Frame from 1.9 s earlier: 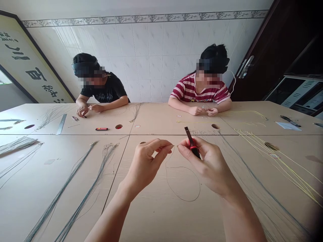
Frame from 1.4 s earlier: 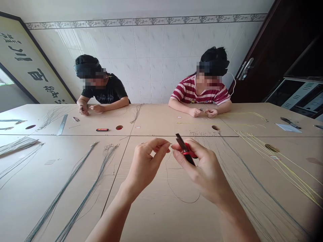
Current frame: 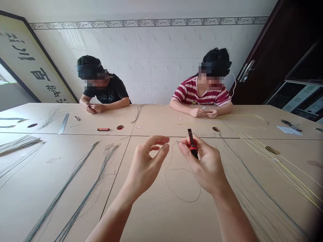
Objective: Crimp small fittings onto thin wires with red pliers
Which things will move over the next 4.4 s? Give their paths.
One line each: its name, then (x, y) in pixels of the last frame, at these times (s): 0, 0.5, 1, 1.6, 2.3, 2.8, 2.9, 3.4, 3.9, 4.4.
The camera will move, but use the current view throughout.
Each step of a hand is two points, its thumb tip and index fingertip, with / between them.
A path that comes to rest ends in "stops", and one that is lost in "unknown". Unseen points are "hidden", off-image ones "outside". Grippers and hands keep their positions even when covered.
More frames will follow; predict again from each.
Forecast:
red and black pliers: (193, 147) (190, 149) (191, 150) (189, 151) (187, 153) (184, 152) stops
left hand: (169, 145)/(171, 143) (173, 146)/(173, 151) (169, 145)/(173, 149) (170, 146)/(167, 156) (168, 150)/(168, 158) (167, 150)/(166, 157) stops
right hand: (180, 143)/(182, 150) (176, 146)/(179, 153) (178, 147)/(180, 154) (176, 148)/(181, 157) (175, 151)/(178, 157) stops

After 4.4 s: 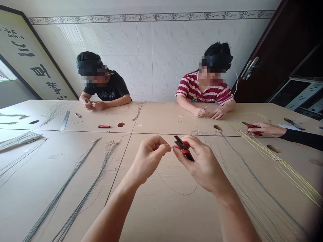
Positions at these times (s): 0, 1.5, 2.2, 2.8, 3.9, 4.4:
red and black pliers: (184, 149) (188, 146) (200, 138) (184, 149) (181, 132) (185, 144)
thin gray wire: (183, 194) (183, 192) (161, 128) (141, 156) (146, 177) (155, 136)
left hand: (168, 147)/(166, 153) (171, 138)/(171, 150) (128, 121)/(140, 145) (120, 113)/(130, 108) (124, 120)/(150, 134) (153, 116)/(166, 123)
right hand: (176, 148)/(178, 152) (177, 145)/(180, 151) (188, 137)/(192, 144) (175, 148)/(177, 151) (172, 130)/(175, 137) (177, 142)/(177, 145)

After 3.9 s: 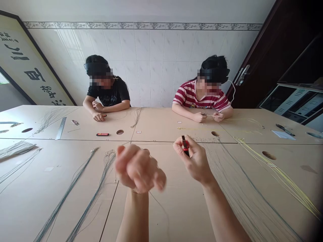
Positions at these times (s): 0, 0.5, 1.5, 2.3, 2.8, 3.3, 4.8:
red and black pliers: (185, 147) (190, 159) (199, 157) (198, 157) (197, 155) (196, 153) (194, 153)
thin gray wire: (154, 198) (160, 150) (161, 185) (162, 184) (164, 184) (160, 179) (163, 182)
left hand: (130, 138)/(157, 152) (157, 130)/(170, 137) (179, 153)/(181, 158) (182, 152)/(180, 156) (181, 149)/(179, 154) (172, 147)/(171, 150) (176, 149)/(175, 153)
right hand: (176, 144)/(179, 151) (181, 157)/(182, 160) (188, 155)/(191, 159) (188, 155)/(191, 159) (188, 153)/(189, 155) (187, 150)/(195, 160) (196, 155)/(202, 161)

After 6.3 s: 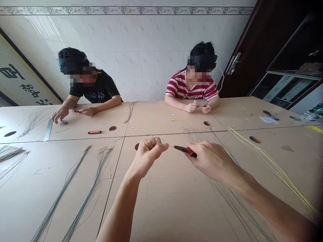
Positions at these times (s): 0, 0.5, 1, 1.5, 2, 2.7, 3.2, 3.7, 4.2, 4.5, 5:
red and black pliers: (188, 151) (186, 156) (186, 157) (191, 152) (183, 162) (193, 158) (173, 162) (172, 159) (172, 167) (171, 169) (187, 158)
thin gray wire: (150, 176) (157, 177) (157, 178) (147, 169) (163, 160) (137, 154) (153, 163) (155, 162) (158, 162) (160, 163) (160, 154)
left hand: (167, 145)/(151, 153) (162, 150)/(147, 153) (162, 147)/(145, 153) (148, 145)/(145, 158) (155, 132)/(152, 144) (119, 129)/(118, 135) (133, 134)/(132, 140) (141, 134)/(140, 143) (140, 134)/(140, 142) (143, 136)/(143, 143) (141, 133)/(141, 139)
right hand: (187, 152)/(197, 159) (187, 156)/(195, 164) (186, 157)/(195, 166) (193, 153)/(198, 159) (191, 163)/(193, 171) (193, 158)/(200, 166) (157, 163)/(161, 162) (157, 160)/(162, 165) (164, 163)/(161, 165) (165, 162)/(164, 167) (172, 158)/(173, 163)

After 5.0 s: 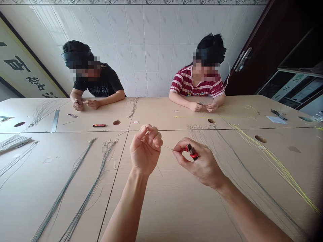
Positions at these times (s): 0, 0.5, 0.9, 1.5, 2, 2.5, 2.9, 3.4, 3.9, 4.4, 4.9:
red and black pliers: (192, 152) (193, 151) (193, 151) (192, 153) (189, 159) (189, 161) (186, 158) (186, 158) (188, 159) (193, 158) (196, 160)
thin gray wire: (166, 147) (165, 148) (165, 150) (168, 153) (165, 151) (165, 148) (167, 150) (167, 151) (168, 151) (165, 147) (171, 153)
left hand: (147, 126)/(148, 132) (161, 135)/(160, 134) (169, 151)/(174, 149) (171, 152)/(174, 157) (166, 149)/(167, 155) (164, 148)/(164, 154) (166, 150)/(167, 155) (166, 150)/(167, 155) (168, 150)/(169, 155) (142, 125)/(147, 133) (171, 149)/(177, 152)
right hand: (177, 152)/(178, 156) (177, 150)/(180, 155) (176, 149)/(180, 156) (178, 151)/(181, 157) (186, 154)/(182, 154) (186, 171)/(182, 167) (193, 166)/(192, 167) (194, 166)/(194, 167) (195, 164)/(195, 166) (198, 163)/(201, 168) (204, 162)/(201, 165)

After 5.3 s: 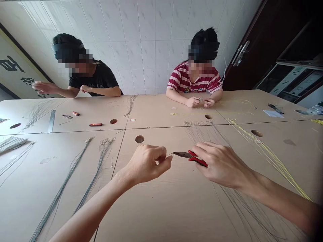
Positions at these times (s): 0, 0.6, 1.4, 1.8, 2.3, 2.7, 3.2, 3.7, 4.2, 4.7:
red and black pliers: (192, 157) (190, 159) (191, 160) (190, 161) (191, 161) (202, 147) (179, 150) (187, 152) (183, 151) (183, 148)
thin gray wire: (169, 155) (167, 159) (167, 160) (167, 160) (167, 161) (148, 149) (160, 148) (166, 148) (167, 150) (168, 148)
left hand: (167, 157)/(156, 165) (162, 160)/(150, 166) (162, 162)/(149, 167) (161, 161)/(149, 168) (161, 162)/(148, 170) (145, 154)/(135, 164) (152, 146)/(149, 160) (158, 143)/(158, 158) (165, 148)/(167, 164) (165, 149)/(168, 164)
right hand: (197, 157)/(195, 158) (195, 156)/(195, 160) (194, 157)/(196, 160) (194, 157)/(195, 161) (196, 157)/(195, 161) (201, 152)/(202, 154) (165, 152)/(164, 153) (173, 151)/(175, 159) (170, 149)/(168, 156) (174, 147)/(170, 153)

